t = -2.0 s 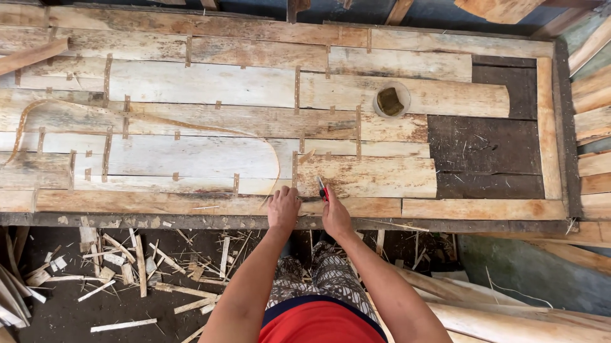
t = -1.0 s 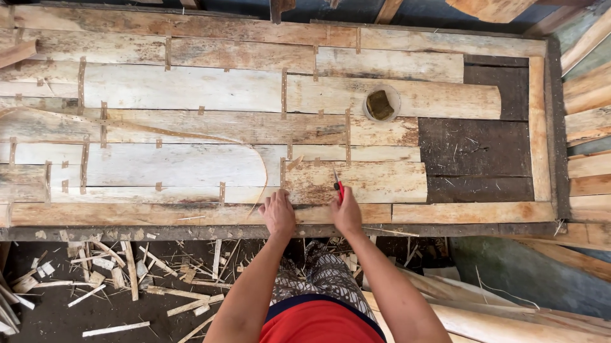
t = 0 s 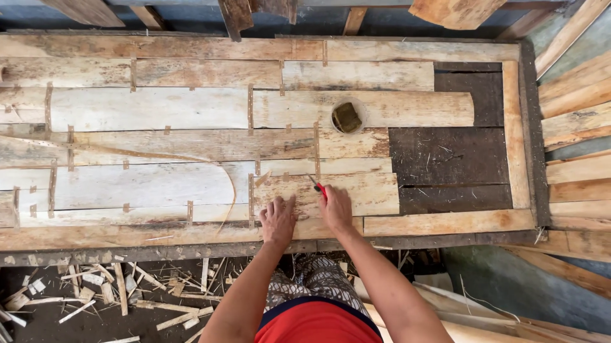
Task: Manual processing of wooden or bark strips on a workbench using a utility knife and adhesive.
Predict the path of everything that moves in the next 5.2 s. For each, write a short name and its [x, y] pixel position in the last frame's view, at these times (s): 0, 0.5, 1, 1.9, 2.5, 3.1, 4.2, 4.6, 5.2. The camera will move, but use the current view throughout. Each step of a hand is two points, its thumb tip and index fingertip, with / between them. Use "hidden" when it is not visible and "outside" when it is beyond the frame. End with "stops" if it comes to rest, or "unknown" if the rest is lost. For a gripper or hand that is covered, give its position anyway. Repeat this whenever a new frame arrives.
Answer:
red utility knife: [321, 190] [325, 188] [344, 182] [323, 154] [319, 149] [353, 166] [361, 176] stops
small brown tape piece: [262, 179] [262, 179] [262, 179] [262, 179] [262, 179] [262, 179] [266, 176] [281, 182] [331, 158]
left hand: [294, 218]/[293, 196] [299, 213]/[292, 195] [301, 204]/[296, 190] [320, 205]/[317, 178] [320, 205]/[316, 181] [309, 210]/[306, 189] [263, 182]/[262, 177] [281, 182]/[283, 181] [330, 162]/[329, 162]
right hand: [321, 197]/[325, 190] [331, 196]/[332, 184] [353, 192]/[353, 174] [317, 159]/[326, 156] [310, 164]/[326, 161] [345, 174]/[359, 161] [316, 183]/[317, 176] [308, 181]/[311, 173] [335, 155]/[337, 154]

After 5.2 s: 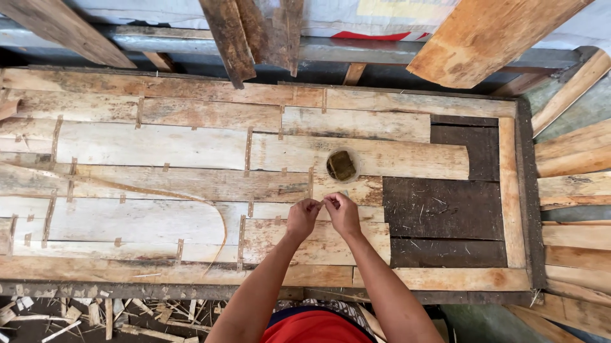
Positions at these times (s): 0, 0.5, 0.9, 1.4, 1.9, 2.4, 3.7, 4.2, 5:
small brown tape piece: [320, 203] [346, 168] [345, 170] [344, 171] [279, 193] [275, 201] stops
left hand: [319, 206]/[319, 205] [338, 173]/[335, 167] [342, 173]/[334, 169] [342, 176]/[337, 170] [279, 197]/[278, 195] [273, 208]/[274, 211] [277, 208]/[275, 215] [278, 207]/[275, 215] [299, 220]/[295, 223]
right hand: [324, 200]/[326, 199] [350, 173]/[367, 161] [344, 171]/[357, 165] [345, 171]/[357, 169] [331, 172]/[332, 170] [284, 195]/[287, 195] [273, 202]/[286, 199] stops

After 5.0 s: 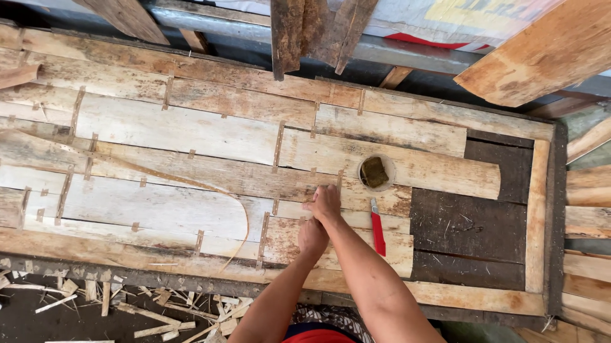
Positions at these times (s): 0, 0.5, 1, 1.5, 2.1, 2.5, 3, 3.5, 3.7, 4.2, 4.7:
red utility knife: [377, 229] [377, 229] [377, 229] [377, 229] [377, 229] [384, 224] [415, 231] [464, 243] stops
clear plastic cup with sponge: [376, 171] [376, 171] [376, 171] [376, 171] [376, 171] [376, 171] [376, 171] [382, 178] [409, 177] [420, 178] [420, 178]
left hand: [326, 224]/[320, 227] [295, 218]/[291, 219] [294, 220]/[291, 220] [299, 226]/[299, 224] [312, 226]/[299, 210] [344, 231]/[348, 224] [364, 231]/[358, 206] [362, 226]/[358, 206] stops
right hand: [303, 208]/[317, 202] [305, 198]/[319, 200] [304, 195]/[319, 199] [306, 225]/[306, 221] [344, 225]/[347, 224] [376, 226]/[394, 210] [409, 209]/[433, 198] [387, 187]/[409, 172] [413, 186]/[436, 177] [398, 176]/[402, 177] [396, 178]/[410, 172]

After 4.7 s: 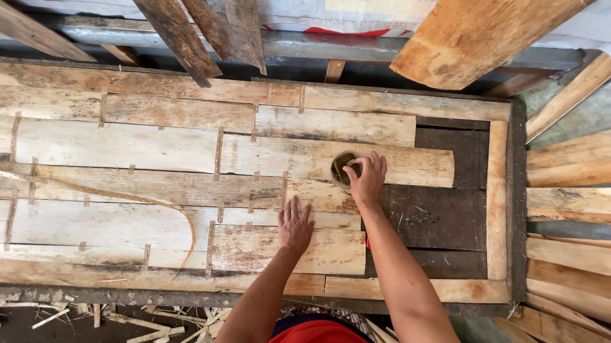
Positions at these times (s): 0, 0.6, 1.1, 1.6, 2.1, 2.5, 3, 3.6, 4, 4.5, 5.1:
left hand: [312, 220]/[308, 202] [307, 225]/[310, 205] [311, 239]/[310, 206] [310, 247]/[314, 213] [323, 243]/[314, 213] stops
right hand: [344, 170]/[358, 163] [379, 184]/[405, 173] [320, 249]/[342, 215] [316, 256]/[339, 220] [321, 247]/[341, 219] [338, 224]/[346, 213] [325, 225]/[330, 223] [326, 226]/[330, 225] [329, 224]/[330, 223] [328, 223]/[335, 214] [327, 239]/[336, 219]

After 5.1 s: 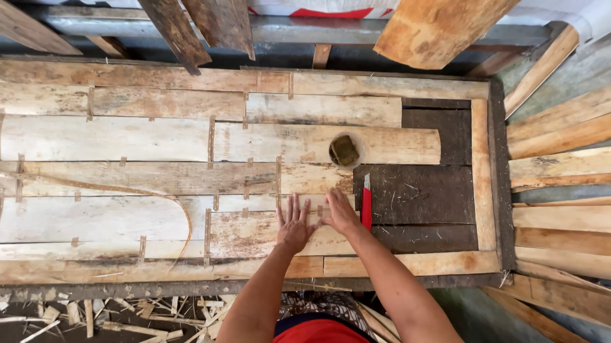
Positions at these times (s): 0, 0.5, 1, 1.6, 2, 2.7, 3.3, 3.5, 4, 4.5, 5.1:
red utility knife: [367, 204] [367, 204] [367, 204] [366, 195] [360, 193] [356, 194] [373, 198] [368, 189] [371, 198] [373, 207] [373, 207]
clear plastic cup with sponge: [347, 151] [347, 151] [347, 151] [347, 151] [347, 151] [347, 151] [347, 151] [347, 151] [367, 158] [396, 172] [396, 172]
left hand: [316, 224]/[307, 196] [316, 226]/[307, 198] [317, 226]/[307, 198] [325, 209]/[318, 191] [332, 214]/[332, 192] [329, 214]/[332, 192] [325, 215]/[330, 194] [321, 212]/[325, 194] [313, 212]/[318, 194] [308, 223]/[312, 215] [202, 210]/[190, 206]
right hand: [321, 222]/[328, 202] [316, 212]/[327, 201] [315, 204]/[328, 203] [363, 210]/[374, 196] [359, 207]/[366, 192] [354, 206]/[363, 186] [374, 210]/[380, 201] [366, 193]/[374, 179] [362, 176]/[368, 174] [362, 185]/[367, 185] [278, 197]/[277, 195]

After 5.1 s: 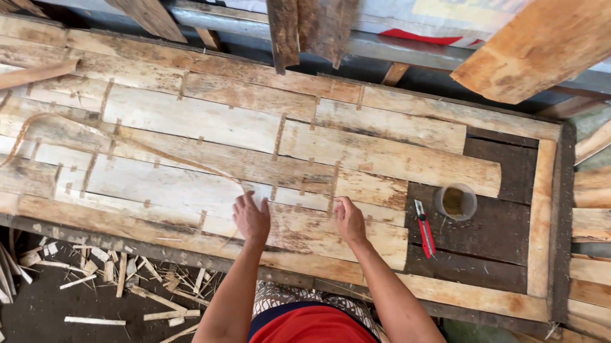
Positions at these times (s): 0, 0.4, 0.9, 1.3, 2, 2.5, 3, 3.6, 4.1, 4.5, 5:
long brown paper tape strip: [136, 144] [136, 142] [149, 159] [153, 156] [159, 149] [177, 155] [213, 165] stops
short brown tape strip: hidden hidden hidden hidden hidden hidden [406, 207] [453, 201] [446, 199] [440, 203] [412, 157]
left hand: [267, 199]/[257, 193] [265, 197]/[261, 199] [287, 192]/[285, 200] [287, 202]/[287, 205] [291, 195]/[294, 192] [327, 196]/[325, 185] [403, 212]/[396, 217] [441, 211]/[431, 215] [443, 207]/[433, 210] [436, 210]/[427, 213] [408, 173]/[407, 180]
right hand: [338, 203]/[337, 201] [262, 210]/[269, 194] [283, 200]/[286, 196] [291, 203]/[296, 196] [309, 199]/[311, 195] [334, 194]/[335, 193] [416, 201]/[418, 201] [455, 203]/[482, 196] [444, 199]/[468, 195] [449, 195]/[465, 199] [461, 161]/[463, 163]

